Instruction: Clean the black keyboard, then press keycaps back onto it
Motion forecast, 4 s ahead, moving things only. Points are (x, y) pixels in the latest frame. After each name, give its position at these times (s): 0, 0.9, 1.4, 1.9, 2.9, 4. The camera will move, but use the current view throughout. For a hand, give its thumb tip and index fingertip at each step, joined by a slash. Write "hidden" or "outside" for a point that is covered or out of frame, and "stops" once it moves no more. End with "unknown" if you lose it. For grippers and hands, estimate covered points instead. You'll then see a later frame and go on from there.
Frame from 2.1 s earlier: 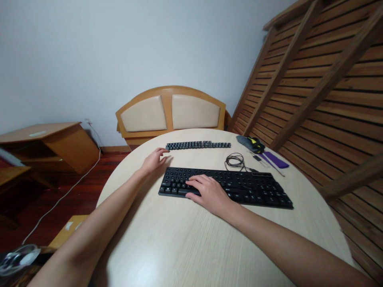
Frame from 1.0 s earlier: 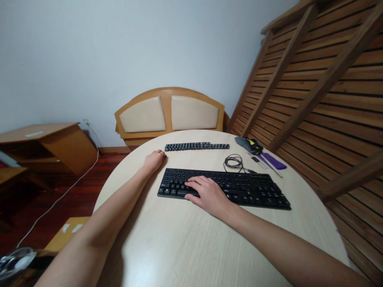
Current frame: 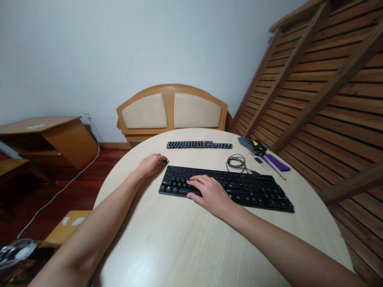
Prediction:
black keycap: (166, 161) (167, 175) (167, 178) (167, 179) hidden hidden
black keycap: hidden hidden hidden (168, 147) (168, 146) (171, 163)
left hand: (166, 162)/(167, 161) (168, 178)/(169, 178) (168, 180)/(168, 180) (169, 180)/(167, 180) (166, 151)/(167, 145) (171, 164)/(173, 163)
right hand: (189, 194)/(187, 183) (189, 194)/(186, 184) (189, 194)/(187, 183) (186, 201)/(180, 190) stops

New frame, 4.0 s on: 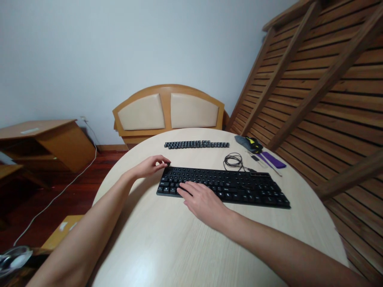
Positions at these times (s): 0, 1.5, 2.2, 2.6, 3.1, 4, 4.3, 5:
black keycap: (168, 163) (165, 174) (165, 176) hidden hidden hidden hidden hidden
black keycap: hidden hidden hidden (170, 148) (170, 147) (171, 155) (173, 169) (171, 174)
left hand: (168, 164)/(170, 164) (168, 175)/(166, 177) (166, 176)/(165, 177) (168, 158)/(167, 160) (169, 150)/(170, 146) (173, 156)/(172, 156) (174, 172)/(175, 171) (172, 175)/(172, 175)
right hand: (186, 199)/(177, 191) (187, 201)/(178, 191) (187, 201)/(178, 191) (187, 201)/(177, 191) (187, 201)/(178, 191) (188, 201)/(179, 191) (196, 203)/(190, 177) (199, 201)/(193, 177)

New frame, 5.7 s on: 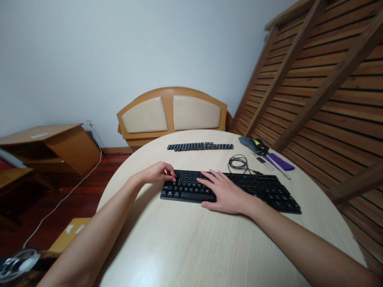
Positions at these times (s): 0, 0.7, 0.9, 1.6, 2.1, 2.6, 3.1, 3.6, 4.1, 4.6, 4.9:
black keycap: hidden hidden (175, 150) (175, 150) (175, 149) (176, 159) (180, 173) (179, 176) (179, 178) stops
right hand: (203, 206)/(197, 180) (203, 206)/(197, 180) (203, 206)/(197, 180) (179, 151)/(180, 150) (175, 150)/(177, 149) (177, 160)/(177, 160) (181, 179)/(181, 180) stops

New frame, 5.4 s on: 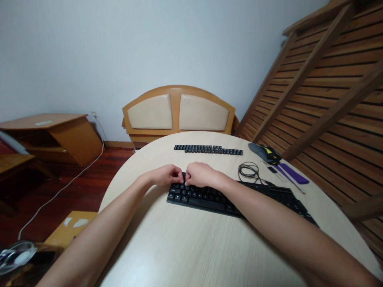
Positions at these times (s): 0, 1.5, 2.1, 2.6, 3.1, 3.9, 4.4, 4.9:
black keycap: (186, 151) (185, 149) (188, 171) (190, 180) (190, 183) (190, 183) (190, 182) hidden
left hand: (183, 183)/(181, 184) (184, 183)/(181, 184) (183, 183)/(181, 184) (183, 183)/(182, 184) (183, 182)/(182, 184) (188, 186)/(188, 183) stops
right hand: (186, 184)/(188, 181) (186, 151)/(186, 150) (189, 172)/(188, 172) (191, 182)/(188, 182) (192, 184)/(189, 183) (193, 183)/(192, 184) (193, 182)/(192, 185) (195, 174)/(193, 175)

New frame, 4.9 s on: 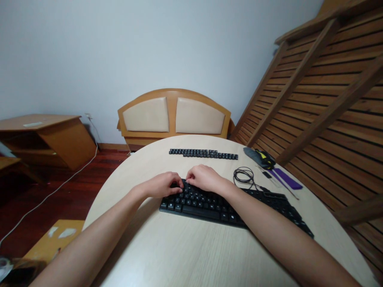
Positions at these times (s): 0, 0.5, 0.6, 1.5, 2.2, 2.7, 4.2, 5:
black keycap: (184, 155) (184, 155) (184, 154) (193, 185) (192, 191) (191, 190) (191, 192) hidden
left hand: (181, 191)/(182, 190) (181, 191)/(182, 190) (181, 191)/(182, 190) (183, 191)/(182, 190) (185, 191)/(182, 190) (189, 190)/(186, 190) stops
right hand: (189, 180)/(188, 181) (187, 159)/(186, 153) (186, 157)/(185, 153) (193, 186)/(192, 186) (191, 192)/(192, 191) (192, 190)/(192, 190) (193, 191)/(192, 192) (190, 157)/(189, 154)

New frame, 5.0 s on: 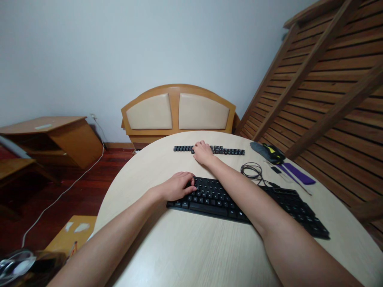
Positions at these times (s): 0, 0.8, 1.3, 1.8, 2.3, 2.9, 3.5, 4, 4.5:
black keycap: (193, 151) (204, 182) (204, 189) (203, 189) (203, 190) (203, 191) (203, 191) hidden hidden
right hand: (195, 154)/(194, 151) (205, 184)/(202, 184) (204, 190)/(202, 191) (204, 190)/(203, 189) (204, 190)/(203, 190) (203, 189)/(205, 187) (204, 190)/(203, 191) (200, 164)/(199, 159) unknown

